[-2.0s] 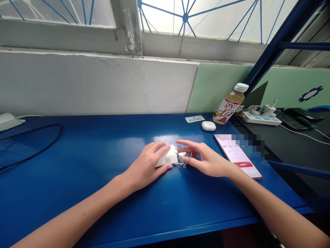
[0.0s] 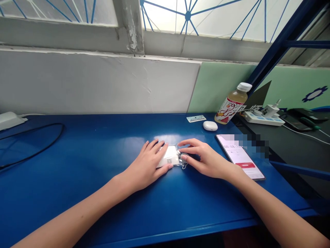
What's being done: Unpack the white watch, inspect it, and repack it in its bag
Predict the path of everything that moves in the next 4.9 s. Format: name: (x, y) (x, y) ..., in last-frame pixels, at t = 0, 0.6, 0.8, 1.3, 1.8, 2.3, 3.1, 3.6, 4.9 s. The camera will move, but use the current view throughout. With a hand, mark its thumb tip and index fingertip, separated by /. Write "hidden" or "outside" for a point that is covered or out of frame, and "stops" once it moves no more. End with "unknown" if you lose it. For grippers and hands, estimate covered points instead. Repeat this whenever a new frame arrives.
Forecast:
white wristwatch: hidden hidden hidden hidden hidden (179, 146) (178, 154) (178, 156) (174, 149)
clear plastic bag with white card: (170, 156) (170, 156) (171, 156) (167, 157) (169, 156) (173, 149) (177, 161) (177, 163) (173, 154)
left hand: (171, 165)/(170, 145) (172, 165)/(170, 146) (171, 165)/(170, 146) (171, 166)/(172, 147) (172, 167)/(173, 147) (165, 157)/(172, 147) (159, 145)/(160, 148) (163, 154)/(163, 158) (168, 172)/(168, 140)
right hand: (184, 158)/(177, 157) (181, 165)/(176, 159) (178, 167)/(175, 158) (175, 169)/(171, 161) (183, 153)/(177, 152) (188, 147)/(185, 144) (184, 144)/(182, 140) (185, 150)/(181, 138) (184, 172)/(178, 136)

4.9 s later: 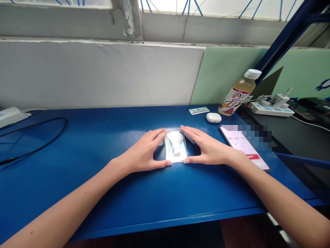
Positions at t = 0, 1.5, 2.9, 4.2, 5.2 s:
left hand: (170, 164)/(170, 132) (167, 149)/(164, 133) (170, 157)/(164, 135) (167, 153)/(166, 132) (170, 151)/(167, 131)
right hand: (186, 164)/(180, 129) (190, 146)/(187, 142) (190, 156)/(182, 134) (189, 137)/(185, 132) (184, 149)/(181, 137)

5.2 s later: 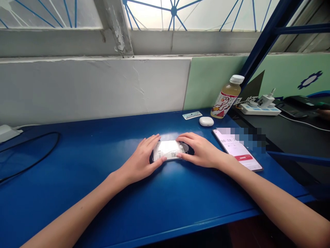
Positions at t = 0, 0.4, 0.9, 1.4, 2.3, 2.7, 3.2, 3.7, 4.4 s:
white wristwatch: hidden hidden hidden hidden (180, 150) (181, 148) (182, 148) (188, 125) (174, 137)
clear plastic bag with white card: (169, 150) (169, 151) (170, 153) (166, 151) (167, 152) (165, 150) (165, 151) (161, 145) (165, 149)
left hand: (165, 158)/(162, 138) (165, 159)/(165, 141) (167, 162)/(167, 144) (159, 159)/(162, 143) (166, 161)/(164, 146) (165, 159)/(163, 143) (165, 160)/(164, 143) (162, 152)/(155, 137) (161, 146)/(155, 135)
right hand: (178, 155)/(176, 143) (179, 151)/(174, 144) (186, 147)/(173, 138) (185, 148)/(178, 150) (178, 155)/(174, 150) (188, 150)/(185, 146) (181, 154)/(177, 148) (196, 127)/(190, 121) (182, 142)/(178, 133)

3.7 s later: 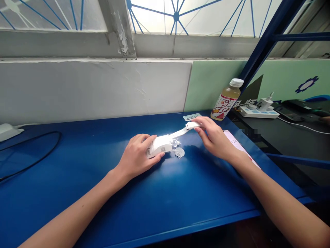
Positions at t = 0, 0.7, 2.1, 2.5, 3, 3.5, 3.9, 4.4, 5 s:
white wristwatch: (189, 127) (175, 138) (163, 128) (165, 128) (163, 127) (164, 126) (165, 124) (172, 113) (166, 133)
left hand: (162, 153)/(156, 138) (163, 147)/(157, 136) (171, 142)/(176, 150) (173, 141)/(181, 150) (170, 141)/(176, 149) (169, 138)/(176, 143) (172, 141)/(180, 148) (174, 143)/(180, 137) (176, 145)/(182, 150)
right hand: (196, 129)/(190, 123) (183, 143)/(179, 134) (160, 115)/(146, 121) (164, 110)/(148, 124) (165, 112)/(145, 124) (162, 110)/(160, 117) (160, 116)/(147, 117) (176, 97)/(168, 99) (158, 113)/(154, 127)

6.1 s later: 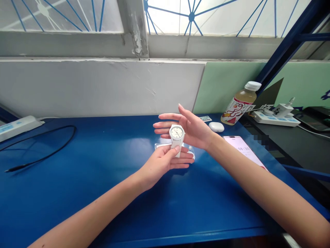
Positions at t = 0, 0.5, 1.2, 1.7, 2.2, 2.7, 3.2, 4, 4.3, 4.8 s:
white wristwatch: (177, 136) (179, 138) (183, 145) (190, 147) (195, 146) (193, 148) (192, 149) (188, 150) (185, 151) hidden
clear plastic bag with white card: (174, 151) (174, 151) (174, 151) (179, 154) (178, 152) (177, 151) (178, 152) (179, 153) stops
left hand: (184, 145)/(190, 150) (188, 147)/(193, 155) (175, 153)/(182, 145) (181, 162)/(182, 139) (179, 160)/(179, 143) (178, 158)/(179, 144) (178, 160)/(179, 145) (179, 162)/(179, 146) (179, 161)/(180, 147) (181, 169)/(182, 147)
right hand: (177, 103)/(160, 118) (177, 108)/(162, 118) (190, 147)/(184, 136) (196, 146)/(194, 144) (202, 143)/(196, 142) (196, 147)/(195, 147) (200, 152)/(193, 147) (195, 152)/(193, 154) (196, 157)/(186, 157) (199, 146)/(194, 145)

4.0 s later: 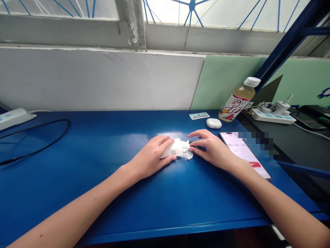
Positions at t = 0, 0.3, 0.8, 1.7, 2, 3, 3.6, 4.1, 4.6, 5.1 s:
white wristwatch: (185, 147) (182, 147) hidden hidden hidden hidden (188, 140) (184, 141) (184, 150) (182, 149)
clear plastic bag with white card: (175, 149) (174, 149) (177, 150) (173, 151) (173, 151) (177, 151) (185, 142) (182, 147) (184, 155) (181, 152)
left hand: (175, 158)/(175, 143) (175, 157)/(176, 143) (176, 165)/(178, 143) (174, 162)/(177, 144) (173, 160)/(176, 144) (174, 159)/(179, 145) (172, 149)/(178, 137) (170, 141)/(169, 143) (166, 145)/(169, 147) (166, 146)/(167, 149)
right hand: (191, 149)/(189, 150) (192, 153)/(182, 153) (196, 142)/(190, 142) (186, 157)/(180, 151) (186, 158)/(180, 152) (191, 147)/(180, 142) (196, 134)/(195, 134) (191, 135)/(189, 136) (194, 139)/(193, 137) (186, 165)/(182, 137)

